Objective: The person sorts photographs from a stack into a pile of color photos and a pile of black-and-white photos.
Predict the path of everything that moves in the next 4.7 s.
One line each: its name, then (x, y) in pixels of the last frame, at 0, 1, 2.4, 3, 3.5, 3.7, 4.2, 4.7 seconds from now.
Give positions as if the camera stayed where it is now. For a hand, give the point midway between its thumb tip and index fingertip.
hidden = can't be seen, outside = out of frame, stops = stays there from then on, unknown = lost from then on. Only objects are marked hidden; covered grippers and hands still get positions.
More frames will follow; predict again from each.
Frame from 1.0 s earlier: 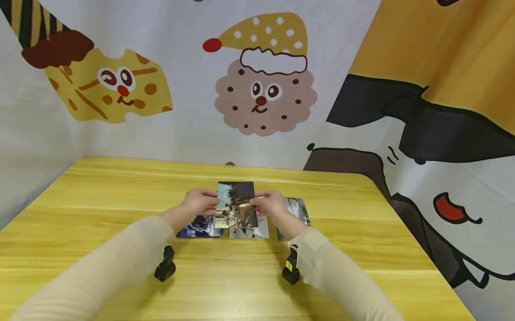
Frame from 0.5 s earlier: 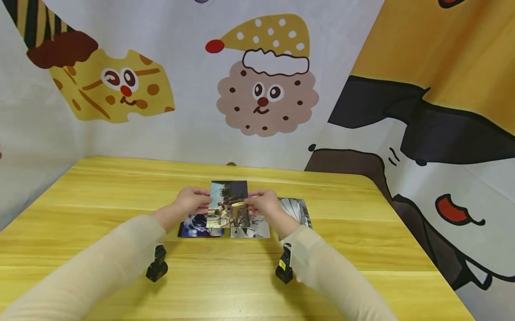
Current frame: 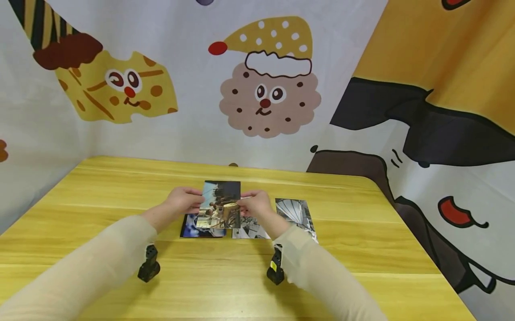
color photo of outdoor scene: (219, 204) (206, 211) (208, 215) stops
black-and-white portrait of a woman: (251, 225) (251, 225) (251, 225) (251, 225) (260, 216) (261, 216) (259, 210) (260, 206)
left hand: (204, 198) (191, 203) (228, 201) (235, 205) (237, 206) (236, 205) (237, 200) (237, 199)
right hand: (239, 200) (228, 204) (261, 202) (270, 202) stops

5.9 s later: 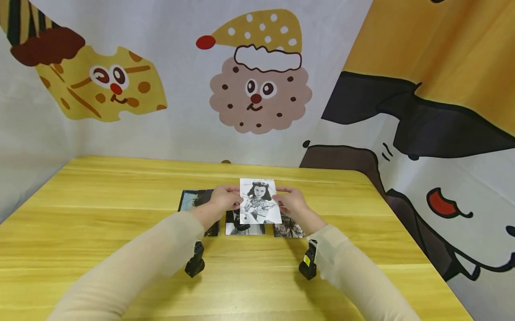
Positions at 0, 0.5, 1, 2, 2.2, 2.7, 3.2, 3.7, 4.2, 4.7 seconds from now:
black-and-white portrait of a woman: (259, 201) (269, 202) (277, 204) (288, 210) (290, 211) (290, 215) stops
black-and-white photo with striped pattern: (239, 225) (239, 225) (239, 225) (239, 225) (239, 225) (239, 225) (239, 225) (239, 225) (239, 225) (243, 210)
left hand: (243, 194) (252, 196) (259, 198) (270, 202) (271, 203) (266, 199) (245, 192) (231, 194) stops
right hand: (275, 193) (284, 194) (292, 196) (301, 203) (302, 203) (301, 202) (286, 199) (269, 199) stops

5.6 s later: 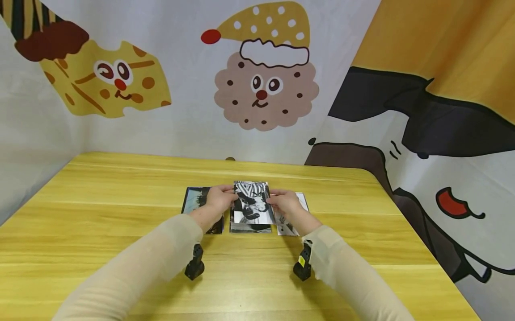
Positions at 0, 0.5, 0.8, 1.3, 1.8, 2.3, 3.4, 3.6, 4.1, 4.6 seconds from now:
black-and-white photo with striped pattern: (253, 202) (256, 202) (260, 202) (266, 202) (273, 204) (282, 205) (291, 208) (291, 208) (294, 212) (291, 214)
left hand: (236, 190) (239, 190) (243, 190) (250, 189) (256, 193) (264, 194) (273, 199) (273, 199) (276, 197) (255, 190)
right hand: (269, 195) (272, 194) (276, 194) (282, 195) (289, 195) (296, 197) (308, 201) (309, 201) (307, 200) (294, 196)

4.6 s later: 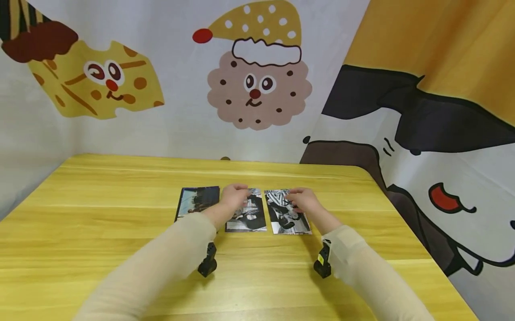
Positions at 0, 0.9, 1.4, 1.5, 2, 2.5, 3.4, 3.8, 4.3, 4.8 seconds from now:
black-and-white photo with dark figure and lettering: (245, 210) (245, 210) (245, 210) (244, 208) (245, 202) (247, 199) (254, 199) (260, 200) (268, 200) (277, 200)
left hand: (250, 190) (226, 194) (226, 195) (225, 194) (230, 194) (233, 195) (237, 190) (242, 190) (250, 191) (260, 193)
right hand: (289, 195) (270, 196) (267, 197) (266, 197) (267, 196) (265, 196) (271, 195) (277, 194) (286, 195) (294, 195)

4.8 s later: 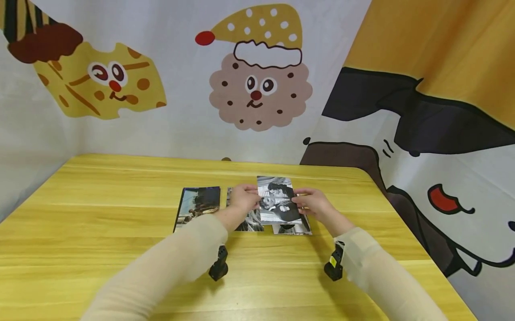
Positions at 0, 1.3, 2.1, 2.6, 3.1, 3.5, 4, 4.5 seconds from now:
black-and-white photo with dark figure and lettering: (278, 200) (288, 206) (286, 211) stops
black-and-white photo of a couple: (246, 213) (246, 213) (246, 213) (246, 213) (246, 213) (246, 213) (237, 206) (237, 205)
left hand: (260, 193) (270, 200) (262, 195) (239, 190) (227, 191) (229, 194) stops
right hand: (295, 196) (304, 202) (301, 202) (284, 198) (268, 197) (265, 198) (261, 200) (267, 198)

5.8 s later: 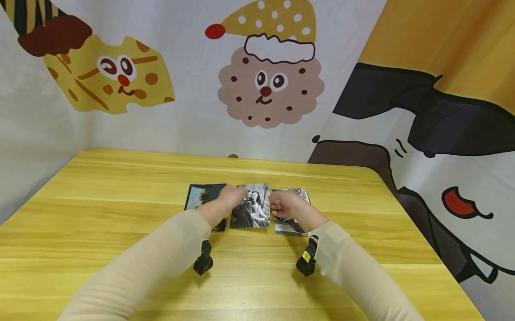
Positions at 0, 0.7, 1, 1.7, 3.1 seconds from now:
black-and-white photo of a couple: (250, 206) (257, 199) (261, 197) (270, 196) (294, 205)
left hand: (241, 189) (243, 190) (245, 189) (253, 187) (274, 196)
right hand: (269, 197) (276, 194) (279, 193) (288, 190) (311, 199)

